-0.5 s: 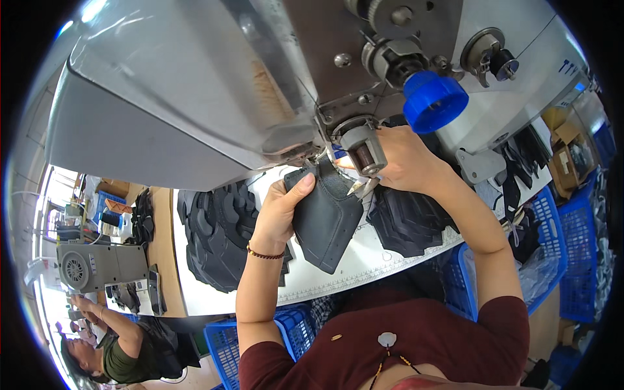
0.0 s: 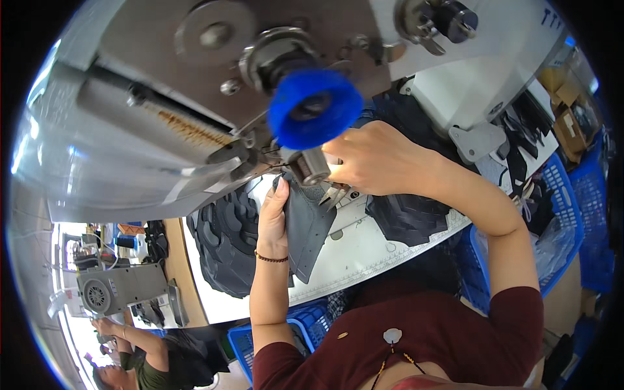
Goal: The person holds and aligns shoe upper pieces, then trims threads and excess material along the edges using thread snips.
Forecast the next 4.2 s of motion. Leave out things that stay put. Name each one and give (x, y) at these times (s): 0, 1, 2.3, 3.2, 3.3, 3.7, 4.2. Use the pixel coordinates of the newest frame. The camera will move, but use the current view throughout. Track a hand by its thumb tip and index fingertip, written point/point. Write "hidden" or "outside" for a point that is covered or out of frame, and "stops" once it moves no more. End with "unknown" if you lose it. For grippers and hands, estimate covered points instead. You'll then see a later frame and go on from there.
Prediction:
black shoe upper piece: (308, 226) (316, 217) (317, 214) (317, 212) stops
metal thread snips: (336, 194) (344, 184) (338, 183) (353, 184) (353, 184) (349, 191) (347, 188)
left hand: (281, 180)/(302, 171) (304, 183)/(310, 184) (301, 178)/(306, 172) (309, 184)/(313, 180) (308, 184)/(310, 177) (309, 187)/(304, 174) (310, 182)/(304, 171)
right hand: (340, 173)/(325, 168) (345, 168)/(325, 166) (339, 163)/(316, 159) (348, 170)/(324, 168) (348, 174)/(324, 169) (345, 173)/(324, 167) (347, 172)/(322, 162)

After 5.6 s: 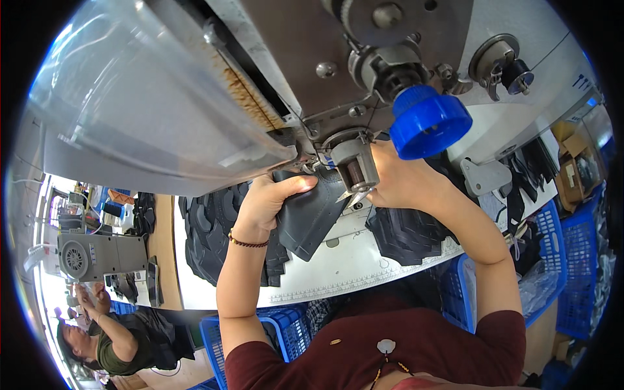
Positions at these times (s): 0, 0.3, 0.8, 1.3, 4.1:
black shoe upper piece: (311, 210) (306, 208) (302, 206) (297, 202) (290, 198)
left hand: (311, 180)/(309, 162) (306, 178)/(308, 171) (306, 178)/(309, 171) (305, 173)/(300, 158) (304, 183)/(336, 189)

